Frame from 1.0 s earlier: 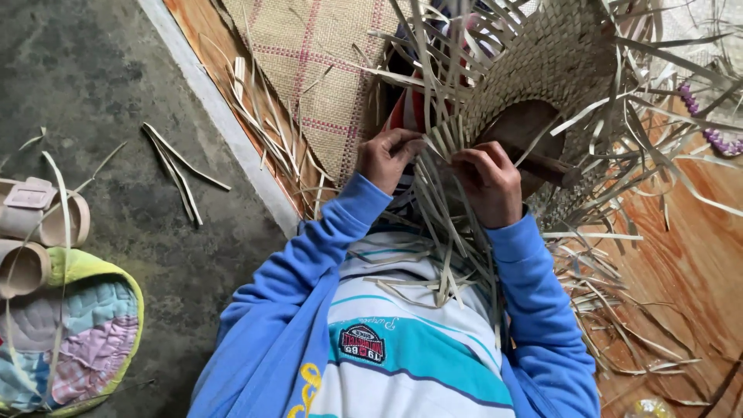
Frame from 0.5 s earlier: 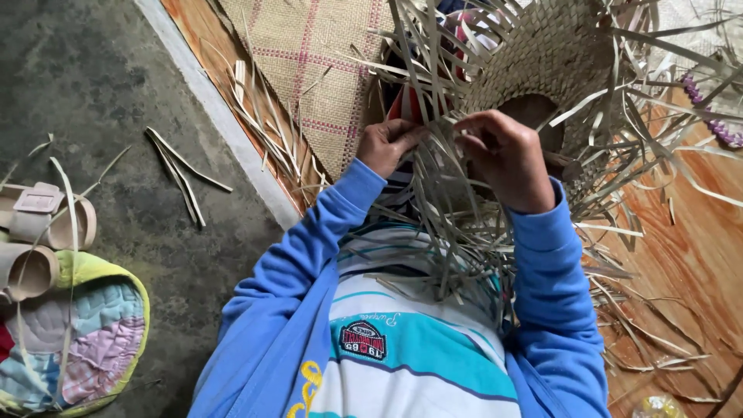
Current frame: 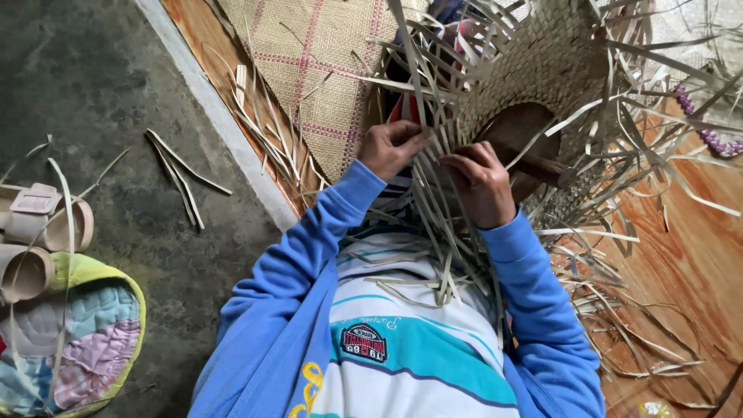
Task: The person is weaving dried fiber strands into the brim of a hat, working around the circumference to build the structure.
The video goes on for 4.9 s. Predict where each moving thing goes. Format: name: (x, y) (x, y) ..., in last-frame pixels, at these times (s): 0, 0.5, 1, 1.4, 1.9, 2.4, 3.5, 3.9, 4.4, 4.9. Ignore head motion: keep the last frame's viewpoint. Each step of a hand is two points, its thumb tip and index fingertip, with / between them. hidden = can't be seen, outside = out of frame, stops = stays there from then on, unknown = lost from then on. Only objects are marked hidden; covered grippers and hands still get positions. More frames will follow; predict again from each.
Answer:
partly woven straw hat with loose strands: (529, 104) (533, 103) (533, 105) (532, 106) (532, 104) (532, 106) (530, 110) (528, 118) (527, 118) (540, 123)
left hand: (428, 137)/(427, 135) (461, 107)/(449, 117) (464, 90)/(448, 99) (467, 98)/(435, 124) (439, 113)/(424, 137) (418, 141)/(420, 142) outside (400, 157)/(406, 149) (419, 148)/(418, 146) (446, 131)/(437, 125)
right hand: (445, 161)/(440, 158) (457, 149)/(470, 134) (470, 131)/(468, 125) (454, 184)/(459, 178) (473, 170)/(483, 165) (457, 179)/(474, 165) (478, 180)/(482, 169) (474, 180)/(475, 171) (472, 180)/(470, 174) (458, 165)/(453, 157)

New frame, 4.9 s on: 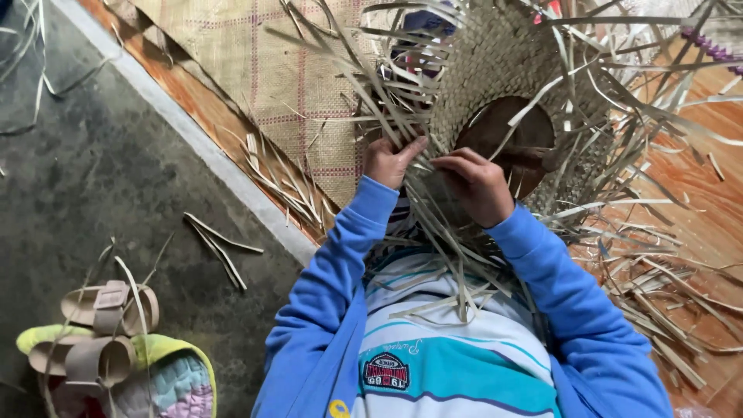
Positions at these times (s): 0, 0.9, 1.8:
left hand: (426, 140)/(419, 136) (440, 135)/(413, 142) (396, 158)/(395, 158)
right hand: (442, 171)/(433, 165) (401, 214)/(392, 212) (338, 214)/(351, 219)

